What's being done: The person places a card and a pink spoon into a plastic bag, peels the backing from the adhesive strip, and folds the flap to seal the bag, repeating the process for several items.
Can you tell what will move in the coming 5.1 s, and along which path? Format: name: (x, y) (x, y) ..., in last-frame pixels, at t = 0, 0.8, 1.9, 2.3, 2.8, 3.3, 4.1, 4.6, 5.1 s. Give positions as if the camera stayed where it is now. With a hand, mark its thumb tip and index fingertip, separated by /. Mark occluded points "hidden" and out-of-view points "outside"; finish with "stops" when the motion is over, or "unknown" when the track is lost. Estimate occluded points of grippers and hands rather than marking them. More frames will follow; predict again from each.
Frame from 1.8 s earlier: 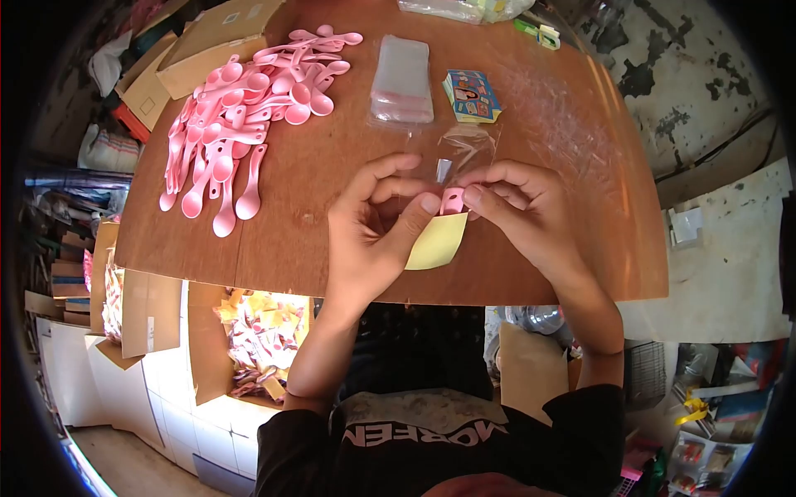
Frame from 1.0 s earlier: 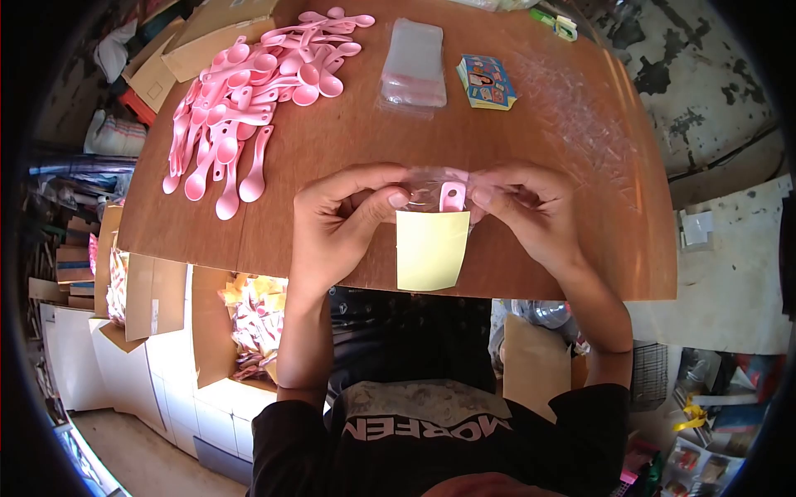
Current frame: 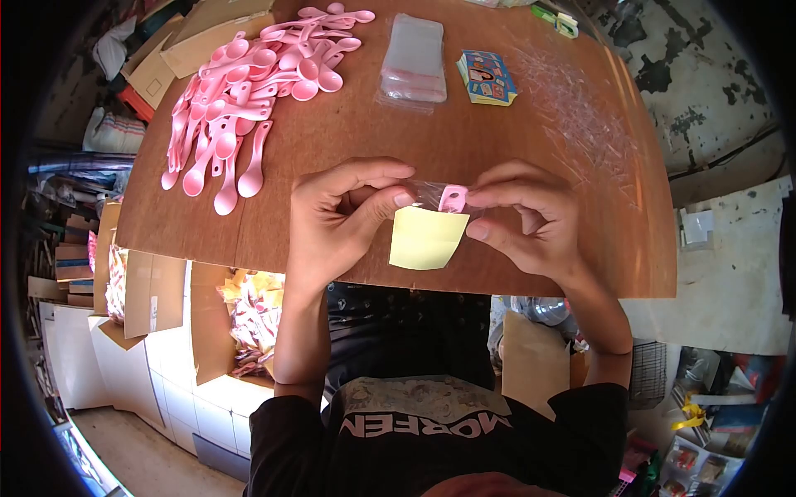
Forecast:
clear plastic bag: (414, 58) (414, 58) (416, 53) (398, 86) (374, 95) (391, 102) (431, 137) (447, 130) (463, 114)
blue illustrated card with yellow back: (489, 76) (489, 76) (489, 76) (488, 66) (503, 52) (475, 65) (495, 70) (473, 113) (494, 124)
left hand: (405, 190)/(406, 170) (273, 316)/(258, 288) (363, 76)/(377, 43) (394, 86)/(403, 65) (377, 53)/(383, 60) (413, 97)/(417, 94) (422, 133)/(428, 129) (419, 141)/(419, 141) (417, 208)/(425, 178)
right hand: (472, 226)/(471, 199) (480, 161)/(473, 142) (448, 57)/(445, 49) (484, 83)/(480, 72) (532, 73)/(535, 65) (527, 65)/(521, 60) (546, 86)/(543, 78) (518, 118)/(522, 112) (526, 156)/(528, 138)

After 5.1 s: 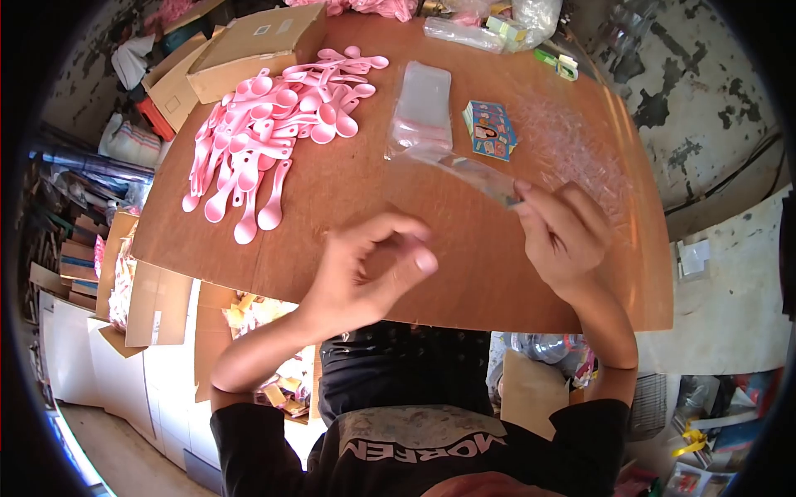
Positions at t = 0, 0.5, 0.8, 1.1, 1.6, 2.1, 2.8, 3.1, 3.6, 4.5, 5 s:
clear plastic bag: (463, 171) (444, 239) (443, 241) (438, 244) (409, 248) (405, 255) (335, 274) (289, 276) (259, 268) (344, 243) (351, 237)
blue illustrated card with yellow back: (488, 181) (453, 248) (437, 243) (440, 253) (418, 255) (414, 264) (316, 264) (261, 272) (243, 265) (305, 240) (311, 230)
pink plastic spoon: hidden hidden hidden hidden hidden hidden hidden hidden hidden (448, 222) (458, 260)
left hand: (422, 251)/(429, 226) (426, 237)/(436, 217) (462, 262)/(470, 247) (459, 260)/(462, 230) (421, 250)/(423, 217) (400, 245)/(400, 201) (296, 257)/(312, 221) (239, 267)/(246, 231) (219, 256)/(229, 229) (292, 226)/(289, 196) (298, 217)/(297, 188)
right hand: (517, 206)/(518, 191) (510, 268)/(516, 233) (490, 262)/(502, 234) (482, 261)/(493, 236) (455, 281)/(457, 264) (451, 288)/(455, 272) (418, 306)/(413, 297) (387, 207)/(382, 192) (335, 95)/(329, 88) (453, 235)/(438, 247) (479, 270)/(459, 259)

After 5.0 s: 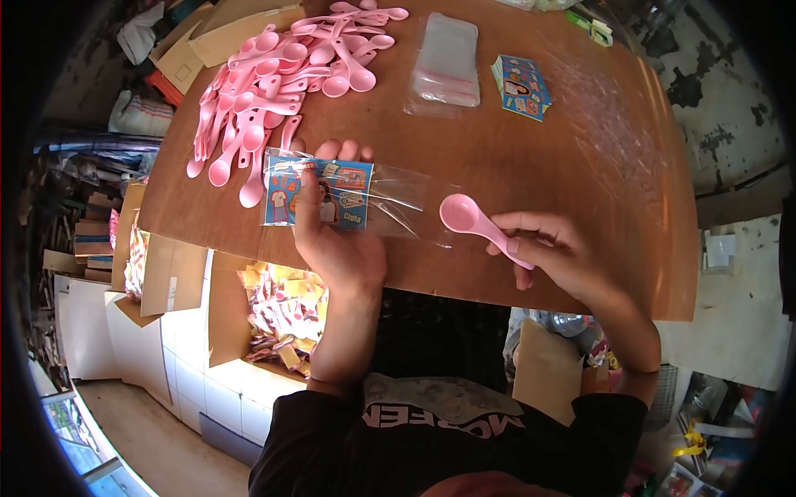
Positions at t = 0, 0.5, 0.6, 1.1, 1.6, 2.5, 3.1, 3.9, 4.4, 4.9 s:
clear plastic bag: (363, 199) (363, 201) (373, 203) (375, 208) (374, 211) (350, 202) (360, 202) (386, 199) (493, 205) (526, 163)
blue illustrated card with yellow back: (318, 191) (318, 194) (326, 194) (331, 203) (331, 206) (304, 197) (315, 195) (345, 187) (450, 191) (495, 188)
pink plastic spoon: (485, 229) (513, 188) (520, 181) (507, 183) (510, 181) (511, 186) (467, 225) (425, 218) (491, 205) (515, 163)
left hand: (301, 178)/(302, 145) (303, 180)/(301, 146) (315, 181)/(309, 145) (350, 192)/(314, 152) (345, 200)/(313, 155) (301, 189)/(287, 150) (315, 187)/(298, 145) (364, 182)/(345, 137) (435, 162)/(473, 159) (517, 225)/(481, 137)
right hand: (508, 243)/(487, 228) (500, 217)/(504, 217) (482, 216)/(503, 215) (455, 221)/(464, 186) (457, 218)/(464, 210) (510, 207)/(501, 201) (494, 241)/(476, 226) (484, 238)/(472, 186) (562, 187)/(555, 170) (575, 135)/(573, 141)

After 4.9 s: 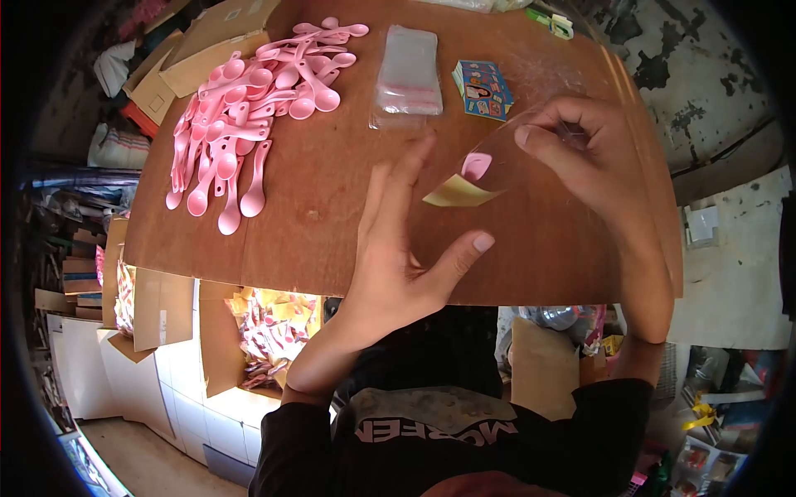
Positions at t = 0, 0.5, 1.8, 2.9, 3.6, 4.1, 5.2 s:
clear plastic bag: (485, 164) (466, 213) (498, 230) (475, 186) (455, 218) (452, 242) hidden
blue illustrated card with yellow back: (458, 191) (443, 278) (485, 257) (475, 212) (452, 246) (447, 261) hidden
pink plastic spoon: (475, 165) (440, 229) (487, 240) (448, 169) (433, 188) (428, 203) hidden
left hand: (481, 225)/(436, 144) (451, 164)/(458, 153) (451, 174)/(463, 146) (472, 186)/(467, 139) (421, 170)/(432, 151) (402, 193)/(421, 180) (308, 332)/(298, 304)
right hand: (531, 130)/(530, 136) (511, 167)/(504, 129) (720, 101)/(717, 95) (510, 167)/(506, 151) (492, 174)/(484, 159) (498, 193)/(483, 184) (429, 103)/(430, 94)

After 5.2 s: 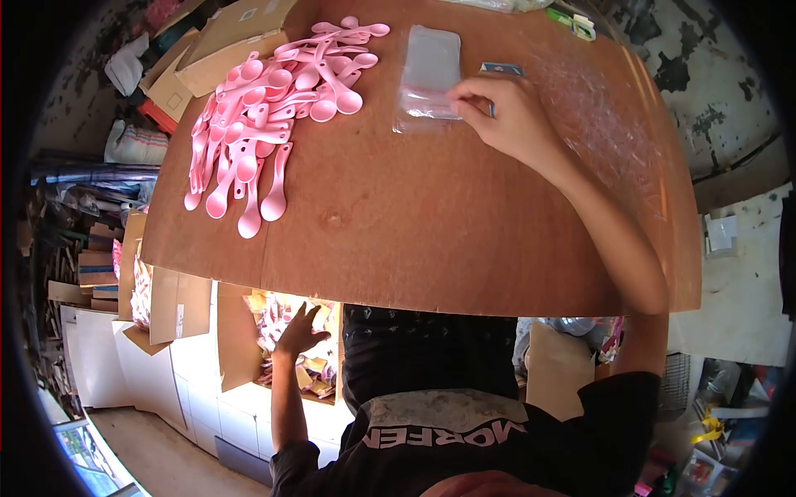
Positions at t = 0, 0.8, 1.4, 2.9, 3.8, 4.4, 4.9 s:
clear plastic bag: (432, 73) (414, 76) (396, 165) (402, 133) (459, 153) (452, 241) (445, 240)
blue illustrated card with yellow back: (501, 72) (506, 84) (509, 93) (475, 140) (491, 156) (458, 247) (445, 240)
left hand: (326, 333)/(318, 305) (369, 259)/(381, 224) (386, 182)/(390, 158) (435, 177)/(435, 173) (431, 239)/(409, 181) (435, 228)/(433, 179) (447, 231)/(459, 192)
right hand: (455, 109)/(455, 100) (441, 79)/(440, 75) (502, 128)/(498, 107) (519, 123)/(515, 112) (516, 173)/(523, 151) (511, 276)/(526, 243) (504, 261)/(500, 240)

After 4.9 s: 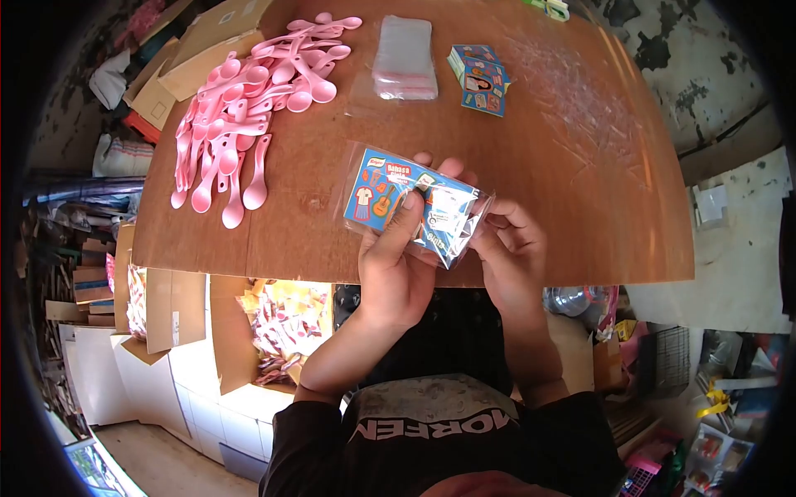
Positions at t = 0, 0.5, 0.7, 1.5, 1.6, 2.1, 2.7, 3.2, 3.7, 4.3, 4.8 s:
clear plastic bag: (414, 205) (410, 214) (407, 212) (388, 217) (395, 218) (390, 223) (375, 236) (289, 239) (277, 234) (310, 216) (325, 219)
blue illustrated card with yellow back: (412, 203) (408, 206) (420, 214) (408, 220) (408, 222) (400, 224) (345, 216) (247, 238) (239, 235) (271, 214) (281, 218)
pink plastic spoon: (311, 76) (311, 76) (311, 76) (311, 76) (311, 76) (311, 76) (311, 76) (311, 76) (316, 61) (468, 201) (407, 269)
left hand: (412, 193)/(425, 159) (415, 201)/(419, 163) (431, 210)/(431, 169) (374, 200)/(366, 146) (379, 203)/(374, 148) (397, 212)/(399, 160) (322, 208)/(341, 159) (222, 235)/(222, 198) (218, 231)/(218, 196) (246, 211)/(246, 172) (262, 209)/(263, 163)
right hand: (476, 223)/(470, 203) (474, 235)/(481, 212) (467, 230)/(477, 194) (445, 238)/(443, 222) (446, 238)/(445, 223) (439, 242)/(451, 235) (444, 246)/(440, 249) (366, 111)/(369, 110) (303, 63)/(314, 38) (502, 193)/(498, 166) (433, 253)/(421, 230)

